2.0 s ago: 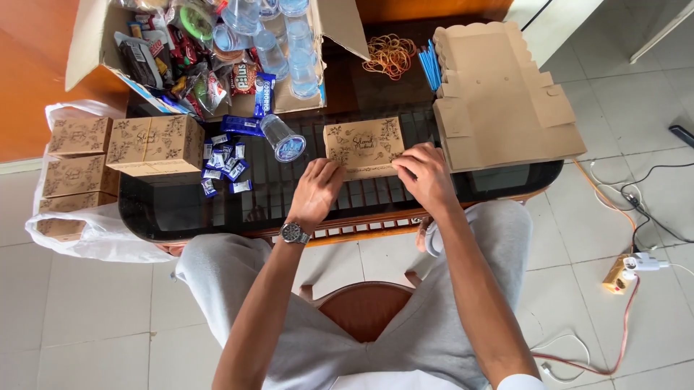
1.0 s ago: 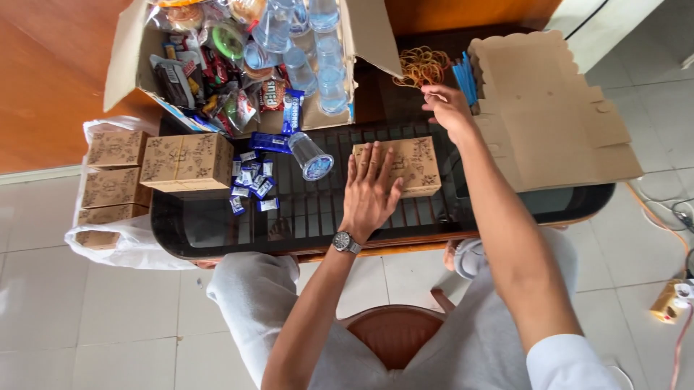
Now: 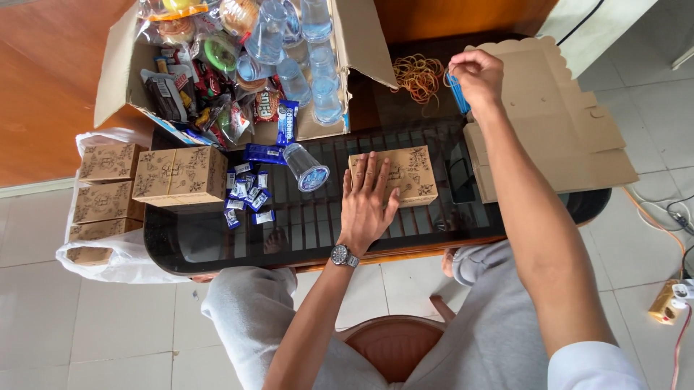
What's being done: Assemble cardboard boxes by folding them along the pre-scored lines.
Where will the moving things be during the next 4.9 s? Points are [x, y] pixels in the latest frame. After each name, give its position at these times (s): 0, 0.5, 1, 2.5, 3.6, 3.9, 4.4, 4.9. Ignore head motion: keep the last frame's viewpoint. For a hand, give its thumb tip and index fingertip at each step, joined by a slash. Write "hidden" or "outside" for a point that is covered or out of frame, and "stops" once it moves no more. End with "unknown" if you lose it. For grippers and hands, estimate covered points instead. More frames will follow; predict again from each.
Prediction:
floral-printed brown cardboard box: [394, 177] [397, 183] [395, 187] [395, 187] [381, 183] stops
yellow rubber band: [447, 78] [448, 132] [440, 203] [421, 187] [413, 192] [412, 192] [407, 191] [398, 190]
left hand: [397, 190]/[387, 159] [399, 195]/[392, 168] [406, 208]/[407, 192] [418, 223]/[419, 234] [413, 220]/[420, 233] [413, 225]/[417, 239] [406, 224]/[407, 234] [386, 216]/[393, 234]
right hand: [450, 67]/[449, 59] [464, 123]/[457, 111] [432, 222]/[439, 181] [422, 163]/[417, 145] [412, 158]/[412, 161] [414, 160]/[414, 166] [414, 163]/[412, 167] [411, 167]/[410, 169]

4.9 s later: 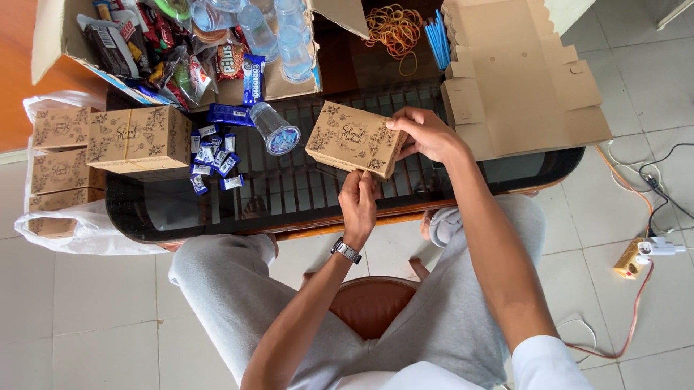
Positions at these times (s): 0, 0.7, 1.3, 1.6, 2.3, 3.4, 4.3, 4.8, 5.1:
floral-printed brown cardboard box: [356, 139] [361, 145] [363, 144] [366, 146] [367, 146] [375, 147] stops
yellow rubber band: [375, 147] [354, 144] [353, 143] [359, 145] [365, 142] [371, 147] stops
left hand: [363, 173]/[370, 191] [337, 168]/[347, 181] [336, 166]/[340, 178] [347, 171]/[348, 180] [346, 166]/[346, 145] [373, 173]/[345, 136] [374, 178]/[352, 142] [374, 175]/[369, 166] [380, 173]/[380, 168]
right hand: [388, 123]/[388, 126] [391, 127]/[381, 124] [394, 125]/[379, 130] [400, 126]/[386, 128] [391, 122]/[382, 121] [373, 120]/[367, 120] stops

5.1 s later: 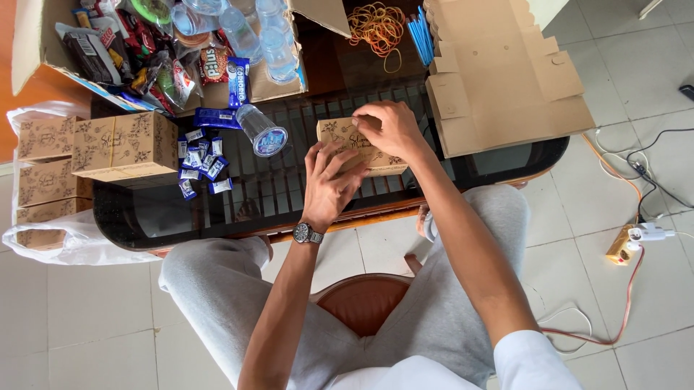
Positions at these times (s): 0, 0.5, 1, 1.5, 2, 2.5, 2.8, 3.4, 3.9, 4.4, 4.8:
left hand: [367, 173]/[367, 167] [361, 175]/[358, 146] [358, 172]/[363, 155] [369, 179]/[366, 156] [363, 175]/[361, 149] [365, 175]/[374, 150] [369, 180]/[362, 147] [334, 155]/[317, 129] [328, 154]/[315, 129] [329, 154]/[316, 128] [323, 154]/[314, 130]
right hand: [357, 120]/[352, 118] [357, 118]/[353, 119] [359, 118]/[355, 118] [358, 118]/[354, 117] [357, 118]/[353, 118] [355, 118]/[353, 118] [358, 119]/[354, 115] [368, 113]/[365, 113] [366, 120]/[358, 119] [374, 117]/[363, 107] [399, 118]/[404, 109]

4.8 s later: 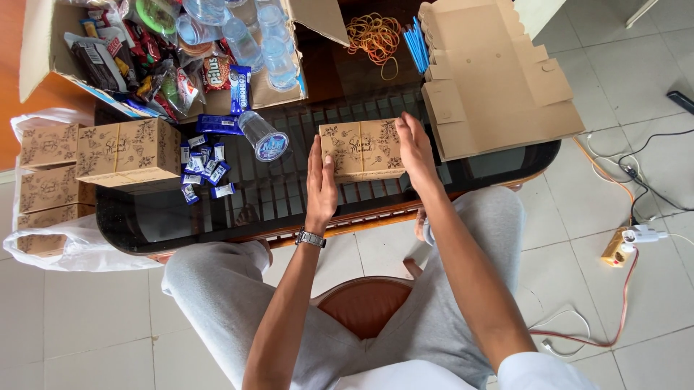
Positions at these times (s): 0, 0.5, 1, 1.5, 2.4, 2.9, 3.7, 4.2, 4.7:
floral-printed brown cardboard box: [362, 149] [358, 149] [363, 148] [358, 147] [318, 161] [153, 178] [109, 207] [110, 203] [114, 204]
yellow rubber band: [361, 148] [358, 148] [362, 147] [358, 146] [317, 154] [149, 171] [101, 200] stops
left hand: [327, 157]/[318, 134] [326, 157]/[316, 134] [331, 158]/[319, 133] [315, 155]/[311, 130] [320, 167]/[292, 179] [153, 188]/[154, 190] [105, 206]/[111, 212] [108, 212]/[121, 217] [115, 206]/[128, 224]
right hand: [400, 122]/[404, 114] [389, 136]/[395, 120] [394, 135]/[399, 119] [398, 135]/[398, 117] [351, 156]/[358, 138] [317, 187]/[314, 165] [319, 210]/[317, 186] [319, 214]/[317, 189] [316, 215]/[315, 190]

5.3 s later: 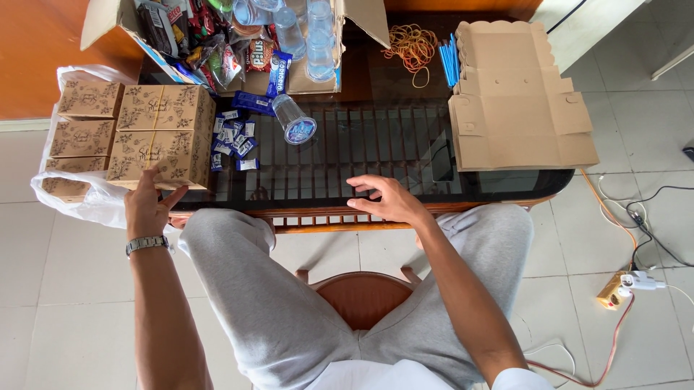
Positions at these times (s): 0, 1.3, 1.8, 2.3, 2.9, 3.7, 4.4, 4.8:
floral-printed brown cardboard box: [157, 158] [174, 152] stops
yellow rubber band: [150, 153] [166, 148] stops
flat scalloped cardboard box blank: [516, 97] [516, 97] [541, 99] [535, 96] [572, 59] [528, 93] [440, 126] [421, 132]
left hand: [156, 162]/[153, 179] [322, 159]/[311, 134] [344, 185]/[339, 169] [343, 194]/[338, 175] [343, 194]/[338, 176] [343, 195]/[338, 176] [372, 190]/[366, 144] [364, 195]/[363, 152]
right hand: [349, 204]/[348, 182] [470, 146]/[500, 125] [481, 150]/[494, 139] [522, 140]/[518, 142] [601, 125]/[594, 122] [528, 122]/[525, 126] [392, 163]/[391, 168] [367, 181]/[372, 184]

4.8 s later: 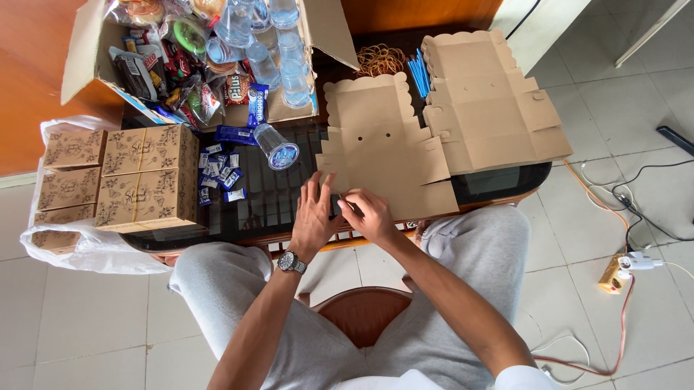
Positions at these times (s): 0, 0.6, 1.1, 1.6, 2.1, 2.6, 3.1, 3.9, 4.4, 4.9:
flat scalloped cardboard box blank: [382, 148] [381, 148] [377, 149] [376, 148] [374, 144] [371, 149] stops
left hand: [341, 213]/[334, 173] [342, 226]/[345, 198] [348, 224]/[349, 200] [351, 221]/[354, 196] [341, 212]/[348, 196] [330, 209]/[342, 200] [314, 189]/[315, 196] [334, 203]/[348, 187] [372, 226]/[379, 196] [372, 227]/[377, 194]
right hand: [339, 201]/[344, 203] [383, 229]/[374, 195] [403, 221]/[386, 188] [400, 215]/[380, 189] [407, 209]/[396, 187] [413, 194]/[423, 205] [427, 176]/[438, 187] [418, 178]/[427, 157] [413, 180]/[424, 168] [383, 200]/[380, 182]

